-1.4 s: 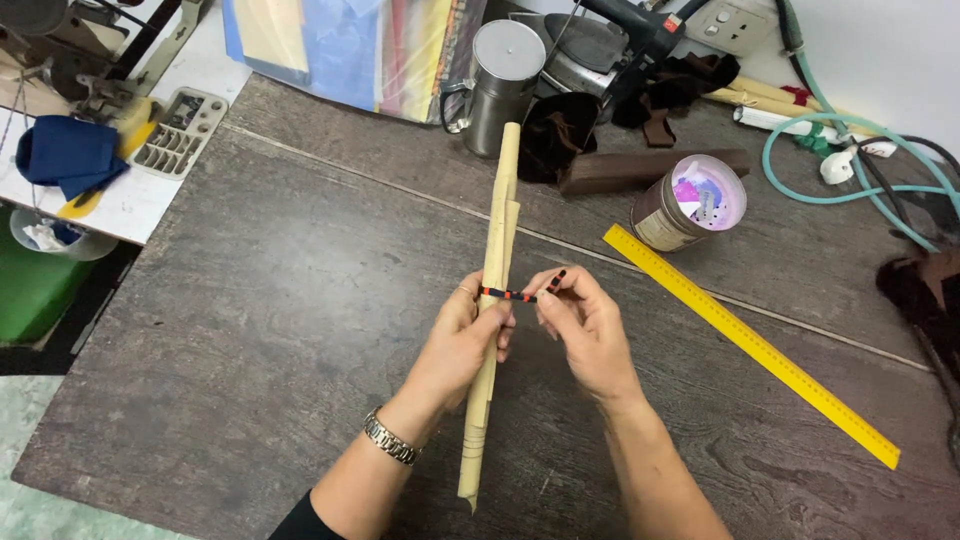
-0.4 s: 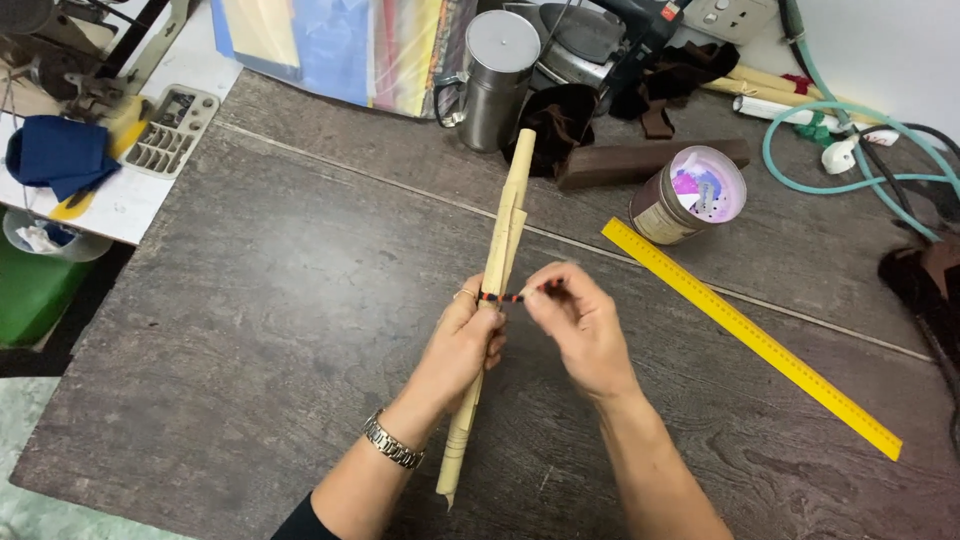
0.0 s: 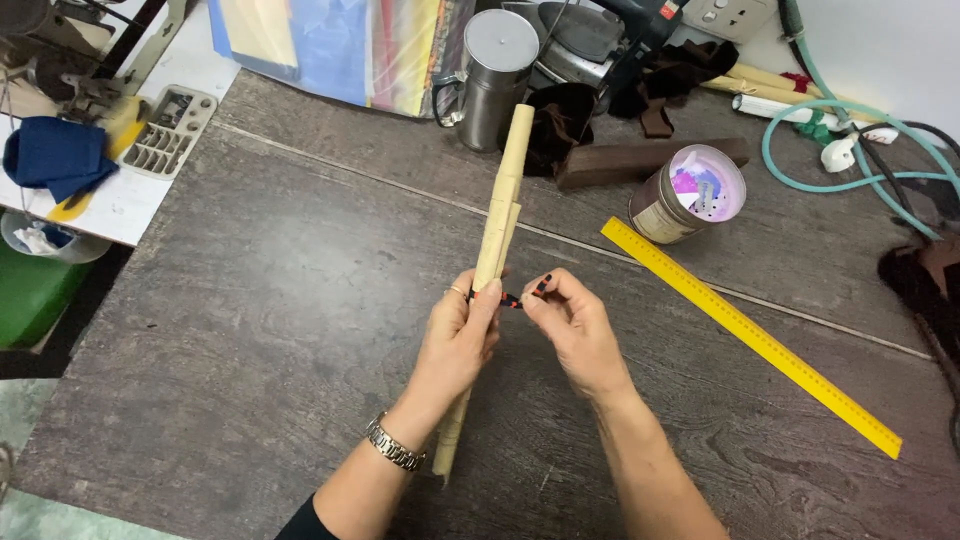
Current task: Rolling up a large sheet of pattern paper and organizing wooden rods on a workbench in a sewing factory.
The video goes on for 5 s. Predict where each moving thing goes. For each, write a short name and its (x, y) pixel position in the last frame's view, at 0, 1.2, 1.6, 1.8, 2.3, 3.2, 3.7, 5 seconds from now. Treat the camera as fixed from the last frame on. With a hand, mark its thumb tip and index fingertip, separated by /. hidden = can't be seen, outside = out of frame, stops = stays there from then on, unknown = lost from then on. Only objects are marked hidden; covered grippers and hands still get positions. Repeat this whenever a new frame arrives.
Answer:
rolled tan pattern paper: (486, 293) (504, 291) (505, 288) (502, 286) (520, 299) (542, 388) (505, 330) (491, 376)
black and red fabric tie: (511, 300) (491, 307) (509, 309) (506, 310) (489, 315) (503, 322) (464, 306) (489, 376)
left hand: (493, 282)/(510, 276) (515, 310)/(521, 280) (504, 326)/(520, 283) (510, 319)/(521, 275) (507, 323)/(526, 288) (505, 321)/(502, 316) (447, 276)/(453, 276) (472, 374)/(463, 361)
right hand: (524, 296)/(528, 301) (515, 309)/(517, 297) (532, 307)/(532, 292) (528, 312)/(517, 286) (523, 300)/(521, 285) (510, 307)/(500, 295) (541, 324)/(536, 328) (502, 387)/(501, 371)

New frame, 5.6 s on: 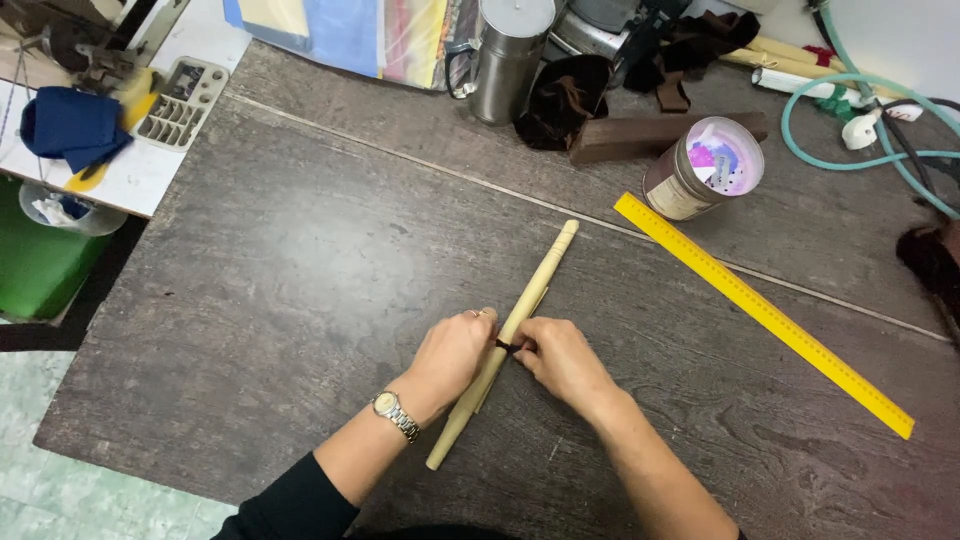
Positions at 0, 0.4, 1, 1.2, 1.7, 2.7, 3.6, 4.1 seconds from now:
rolled tan pattern paper: (504, 343) (501, 339) (489, 352) (482, 343) (501, 363) (512, 358) (516, 330) (642, 219)
black and red fabric tie: (506, 347) (503, 339) (496, 332) (494, 329) (494, 322) (488, 313) (505, 297) (654, 249)
left hand: (484, 345)/(482, 345) (454, 340)/(459, 337) (489, 321)/(493, 327) (488, 333)/(489, 334) (491, 331)/(490, 326) (500, 320)/(494, 321) (486, 299)/(489, 306) (544, 300)/(543, 311)
right hand: (519, 359)/(517, 347) (528, 350)/(529, 350) (494, 338)/(494, 334) (496, 326)/(501, 323) (504, 312)/(499, 315) (503, 322)/(500, 317) (515, 317)/(516, 300) (664, 260)/(666, 239)

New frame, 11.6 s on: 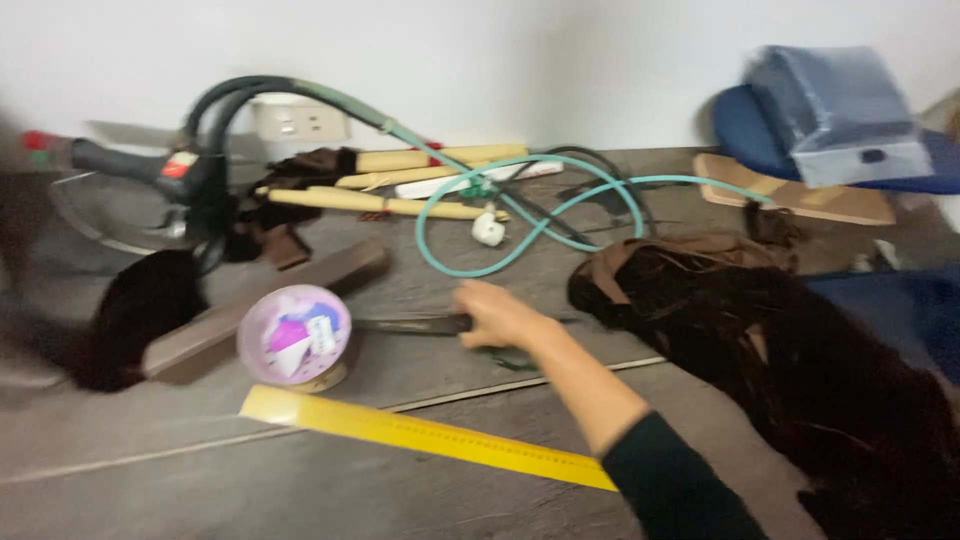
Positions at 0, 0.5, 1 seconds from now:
large dark brown velvet fabric: (780, 368) (780, 368) (811, 370)
green-handled tailor's scissors: (458, 324) (453, 305) (453, 305)
right hand: (463, 338)/(462, 313) (628, 330)/(663, 249) (770, 365)/(796, 341)

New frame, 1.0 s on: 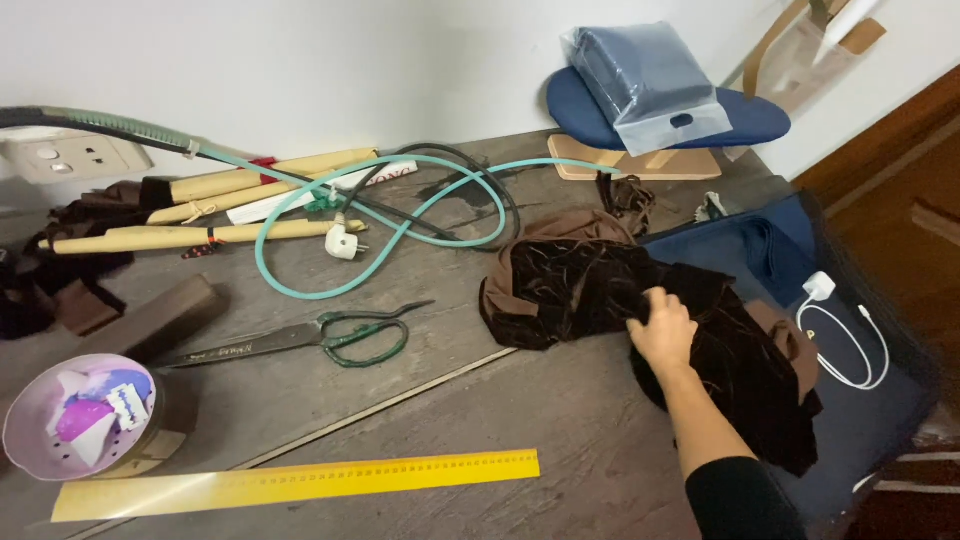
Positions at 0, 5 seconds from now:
large dark brown velvet fabric: (660, 322) outside
left hand: (173, 493)/(178, 497) outside
right hand: (632, 324)/(647, 298) (371, 476)/(361, 438)

